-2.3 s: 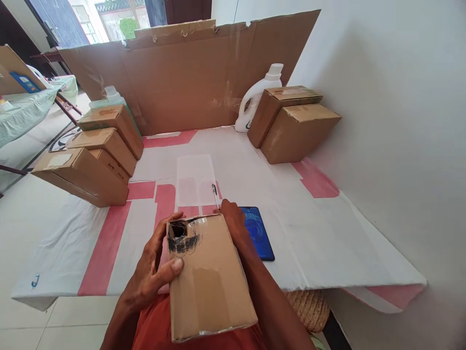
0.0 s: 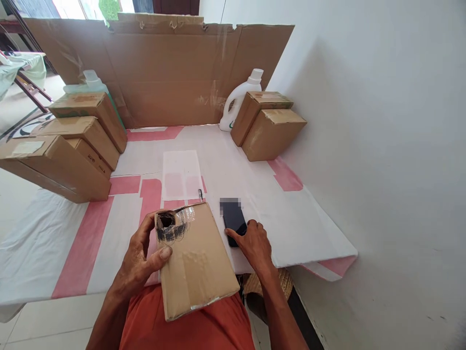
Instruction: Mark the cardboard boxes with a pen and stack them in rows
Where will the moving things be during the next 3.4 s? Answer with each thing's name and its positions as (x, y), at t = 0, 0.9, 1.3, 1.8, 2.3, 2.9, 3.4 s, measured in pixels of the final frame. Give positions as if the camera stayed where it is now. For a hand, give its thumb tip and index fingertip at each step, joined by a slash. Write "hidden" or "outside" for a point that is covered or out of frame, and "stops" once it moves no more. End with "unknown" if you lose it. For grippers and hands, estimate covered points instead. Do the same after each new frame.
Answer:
plain taped cardboard box with a scribbled corner hole: (195, 259) (181, 263) (172, 269) (192, 257) (194, 258) (203, 256) (136, 242)
black smartphone: (234, 222) (230, 246) (220, 262) (254, 219) (246, 224) stops
left hand: (171, 244)/(171, 216) (170, 247)/(171, 219) (166, 247)/(168, 218) (163, 247)/(166, 219) (165, 249)/(167, 216) (159, 237)/(169, 222) (46, 274)/(83, 239)
right hand: (231, 229)/(244, 226) (265, 222)/(202, 245) (249, 232)/(192, 261) (270, 209)/(251, 219) (250, 215)/(250, 228) unknown

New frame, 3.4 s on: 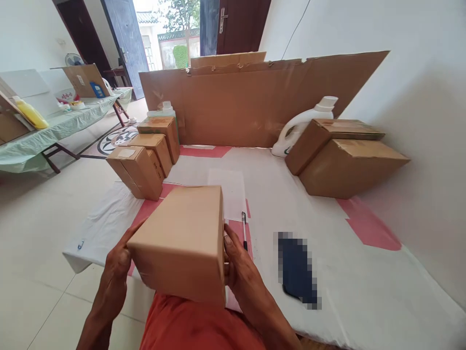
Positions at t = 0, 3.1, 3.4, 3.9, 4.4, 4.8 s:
plain taped cardboard box with a scribbled corner hole: (182, 243) (121, 196) stops
plain brown cardboard box with a small corner hole: (351, 168) (246, 170) (203, 194) (213, 211) (224, 215) (218, 258)
left hand: (129, 243)/(147, 226) (213, 195)/(209, 180) (176, 218)/(178, 204) (183, 244)/(183, 207) (196, 240)/(196, 195) (186, 216)/(186, 237)
right hand: (226, 236)/(220, 225) (254, 205)/(253, 189) (224, 222)/(230, 208) (241, 226)/(230, 212) (249, 221)/(245, 199) (253, 215)/(235, 232)

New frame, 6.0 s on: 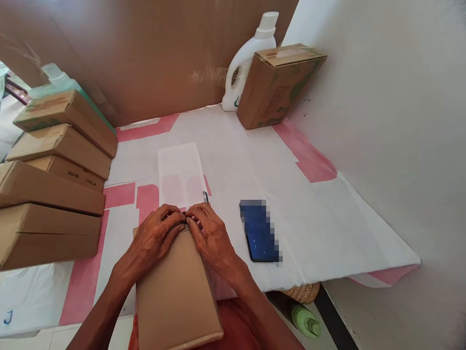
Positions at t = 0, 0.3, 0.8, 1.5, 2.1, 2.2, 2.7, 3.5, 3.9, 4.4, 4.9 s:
plain brown cardboard box with a small corner hole: (175, 287) (176, 282) (179, 284) (181, 288) (182, 289) (180, 287) (174, 283) (177, 286) (175, 292) (163, 302) (157, 310)
clear pen with black grip: (206, 198) (206, 198) (209, 215) (228, 214) (234, 204) (239, 181) (215, 212) stops
black smartphone: (260, 231) (260, 231) (260, 231) (260, 231) (260, 231) (260, 231) (260, 231) (248, 241) (192, 261) (182, 272) (173, 278)
left hand: (180, 223)/(187, 220) (180, 224)/(187, 215) (195, 237)/(183, 218) (197, 233)/(184, 221) (198, 238)/(183, 221) (197, 237)/(184, 218) (194, 232)/(185, 217) (194, 233)/(180, 222) (177, 229)/(177, 233) (172, 231)/(166, 244) (173, 228)/(163, 241)
right hand: (192, 217)/(182, 220) (208, 202)/(207, 200) (208, 222)/(218, 228) (192, 217)/(192, 221) (202, 209)/(206, 218) (212, 196)/(220, 199) (223, 220)/(231, 219) (240, 239)/(233, 231) (206, 226)/(167, 251) (197, 238)/(154, 260) (188, 245)/(146, 267)

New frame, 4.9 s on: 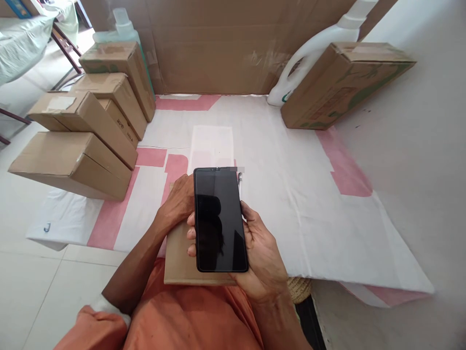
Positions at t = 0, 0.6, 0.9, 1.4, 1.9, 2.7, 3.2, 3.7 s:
plain brown cardboard box with a small corner hole: (182, 251) (183, 252) (185, 250) (186, 250) (185, 252) (201, 243) (203, 236) (202, 233)
black smartphone: (221, 220) (223, 221) (230, 213) (232, 211) (231, 214) (265, 214) (279, 214) (275, 212)
left hand: (211, 188)/(201, 196) (208, 191)/(208, 197) (208, 193)/(214, 193) (210, 191)/(216, 189) (211, 191)/(216, 190) (224, 198)/(216, 184) (208, 182)/(204, 167) (156, 220)/(154, 202)
right hand: (232, 201)/(200, 204) (233, 202)/(198, 206) (240, 195)/(206, 198) (245, 192)/(210, 197) (244, 194)/(210, 198) (282, 191)/(245, 199) (292, 200)/(284, 219) (274, 225)/(279, 210)

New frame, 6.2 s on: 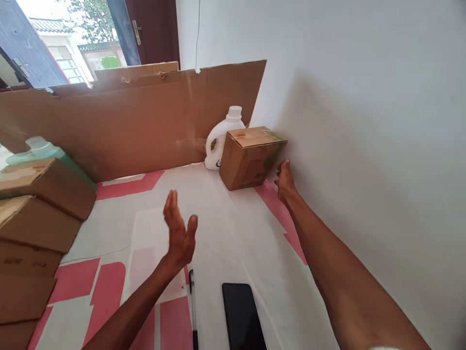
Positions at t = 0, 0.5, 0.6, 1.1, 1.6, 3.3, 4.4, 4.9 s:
cardboard box with green print: (251, 157) (249, 165) (244, 168) (98, 285) (92, 303) hidden outside outside
left hand: (193, 214)/(175, 190) (221, 162)/(227, 161) (217, 169)/(223, 167) outside/(57, 337) outside unknown

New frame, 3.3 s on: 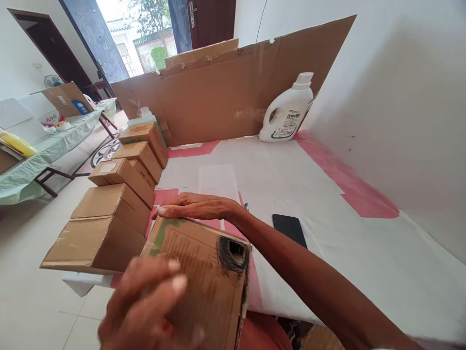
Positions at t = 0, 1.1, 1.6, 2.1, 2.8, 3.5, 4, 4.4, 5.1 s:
cardboard box with green print: (200, 282) (194, 263) (206, 222) (192, 215) (216, 269) (221, 296) (219, 288) (174, 257) (184, 276)
clear pen with black grip: (246, 206) (246, 206) (246, 206) (251, 227) (291, 222) (330, 204) (354, 193) (249, 223) (256, 251)
black smartphone: (290, 232) (290, 232) (290, 232) (290, 232) (290, 232) (290, 232) (290, 232) (290, 232) (288, 245)
right hand: (158, 210)/(164, 227) (203, 210)/(193, 213) (206, 206)/(202, 208) (250, 236)/(256, 241) (242, 212)/(236, 218) unknown

